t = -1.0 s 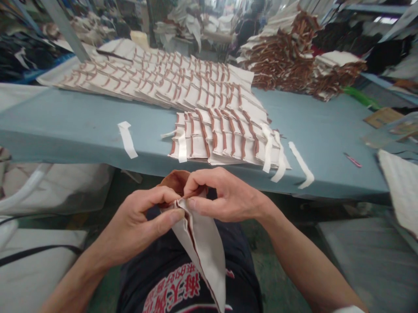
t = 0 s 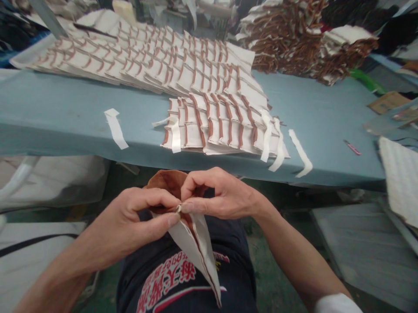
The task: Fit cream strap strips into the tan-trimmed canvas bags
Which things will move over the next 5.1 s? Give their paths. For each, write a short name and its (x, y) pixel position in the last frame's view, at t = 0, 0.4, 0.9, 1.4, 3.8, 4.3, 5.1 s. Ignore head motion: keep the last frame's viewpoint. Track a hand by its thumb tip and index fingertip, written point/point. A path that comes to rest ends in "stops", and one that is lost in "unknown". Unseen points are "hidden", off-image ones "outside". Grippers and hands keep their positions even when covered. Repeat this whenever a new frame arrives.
tan-trimmed canvas bag: (189, 233) (187, 238) (179, 252) (177, 251) hidden hidden (159, 184)
cream strap strip: (175, 135) (175, 135) (175, 135) (175, 135) (159, 130) (162, 123) (171, 135)
left hand: (180, 213)/(184, 225) (175, 218)/(181, 228) (171, 224)/(168, 243) (164, 219)/(162, 243) unknown
right hand: (174, 219)/(187, 208) (171, 225)/(184, 213) (167, 229)/(182, 222) (175, 222)/(181, 223) (147, 118)/(153, 130) (147, 98)/(156, 106) (156, 112)/(159, 104)

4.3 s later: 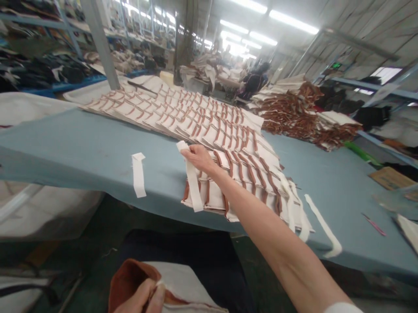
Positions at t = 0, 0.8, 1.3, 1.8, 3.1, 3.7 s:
tan-trimmed canvas bag: hidden (177, 255) (189, 228) (195, 238) (206, 244) (200, 242)
cream strap strip: (192, 178) (194, 186) (188, 175) (186, 184) (195, 185) (193, 185)
right hand: (182, 151)/(188, 159) (183, 160)/(186, 153) (178, 148)/(183, 157) (172, 156)/(181, 167) (203, 204)/(205, 210) (198, 199)/(206, 210)

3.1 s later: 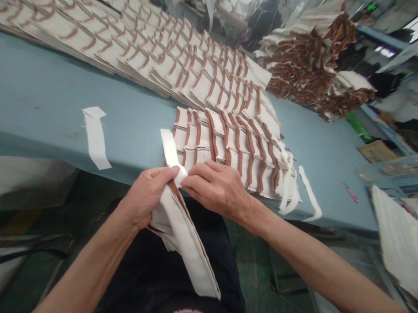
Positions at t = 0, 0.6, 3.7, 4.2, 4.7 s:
tan-trimmed canvas bag: (183, 233) (175, 232) (132, 264) outside outside
cream strap strip: (172, 156) (168, 157) (193, 158) stops
cream strap strip: hidden hidden (243, 146) (259, 294) outside
left hand: (189, 169)/(178, 183) (184, 170)/(174, 189) (213, 244)/(210, 245) (261, 312)/(245, 260) outside
right hand: (182, 182)/(185, 188) (171, 176)/(186, 188) (272, 30)/(304, 39) (369, 222)/(334, 254) (264, 260)/(243, 247)

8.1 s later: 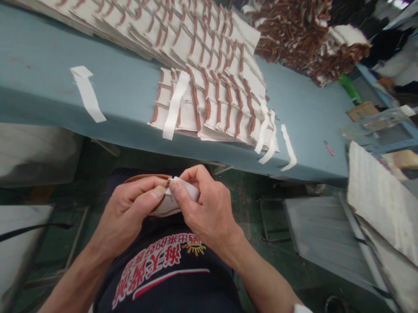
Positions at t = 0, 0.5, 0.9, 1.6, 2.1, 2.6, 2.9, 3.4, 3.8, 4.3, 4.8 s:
tan-trimmed canvas bag: (165, 200) (153, 192) (155, 210) (167, 218) (162, 217) (181, 238) (196, 240) (195, 237) (188, 234) (169, 215) (171, 224)
cream strap strip: (185, 190) (180, 197) (184, 236) (171, 235) (177, 252) (168, 266) (186, 255) (185, 263) (177, 270) (195, 257) (199, 254)
left hand: (164, 189)/(176, 197) (161, 199)/(170, 207) (160, 213)/(159, 228) (147, 201)/(149, 220) (147, 206)/(153, 220) (150, 207)/(147, 211) (160, 202)/(164, 212) (150, 202)/(164, 204) (151, 205)/(168, 207) (159, 193)/(164, 223) (174, 212)/(161, 226)
right hand: (171, 181)/(178, 185) (155, 197)/(176, 197) (162, 210)/(164, 212) (173, 188)/(180, 177) (151, 211)/(181, 210) (153, 217)/(184, 207) (173, 209)/(188, 204) (169, 211)/(178, 213) (172, 205)/(173, 210) (192, 205)/(184, 213) (188, 206)/(182, 215)

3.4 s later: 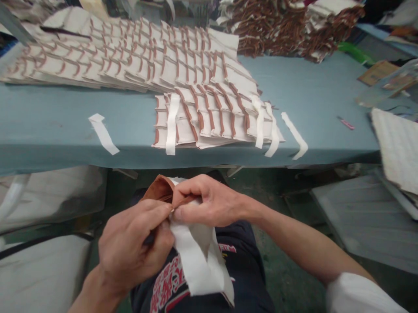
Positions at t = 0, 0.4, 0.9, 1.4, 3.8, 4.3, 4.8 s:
tan-trimmed canvas bag: (201, 239) (194, 237) (177, 222) (181, 231) (199, 206) (188, 217) (179, 214)
cream strap strip: (195, 263) (187, 270) (204, 257) (210, 255) (188, 167) (136, 252) (166, 166)
left hand: (160, 213)/(171, 213) (161, 216)/(174, 216) (165, 204)/(175, 230) (182, 220)/(175, 234) (198, 247)/(199, 205) (163, 221)/(172, 222) (157, 245)/(158, 242)
right hand: (175, 219)/(183, 219) (174, 212)/(179, 217) (195, 211)/(189, 218) (192, 212)/(189, 221) (207, 166)/(222, 176) (182, 169)/(193, 180) (181, 168)/(196, 177)

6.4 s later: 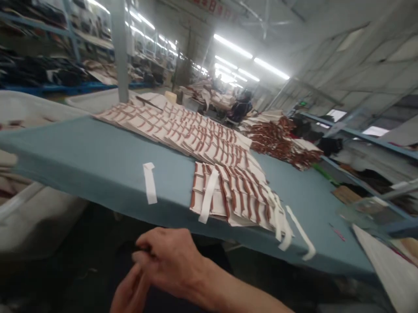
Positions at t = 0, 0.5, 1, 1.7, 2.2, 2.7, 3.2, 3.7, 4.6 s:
cream strap strip: (208, 196) (208, 196) (208, 196) (213, 184) (209, 184) (207, 185) (217, 181) stops
small stack of tan-trimmed canvas bags: (206, 190) (206, 190) (206, 190) (202, 186) (194, 190) (181, 186) (182, 183) (195, 181) (188, 179)
left hand: (160, 262)/(158, 255) (195, 202)/(191, 205) (194, 196)/(189, 194) (191, 194)/(187, 193) (169, 191)/(166, 190) (173, 190)/(168, 189) (166, 177)/(165, 179) (172, 173)/(175, 176) unknown
right hand: (127, 260)/(131, 253) (216, 219)/(216, 202) (207, 208)/(201, 202) (211, 201)/(210, 201) (209, 205)/(210, 197) (207, 205)/(209, 198) (189, 208)/(194, 186) (174, 194)/(183, 188) (188, 172)/(190, 171)

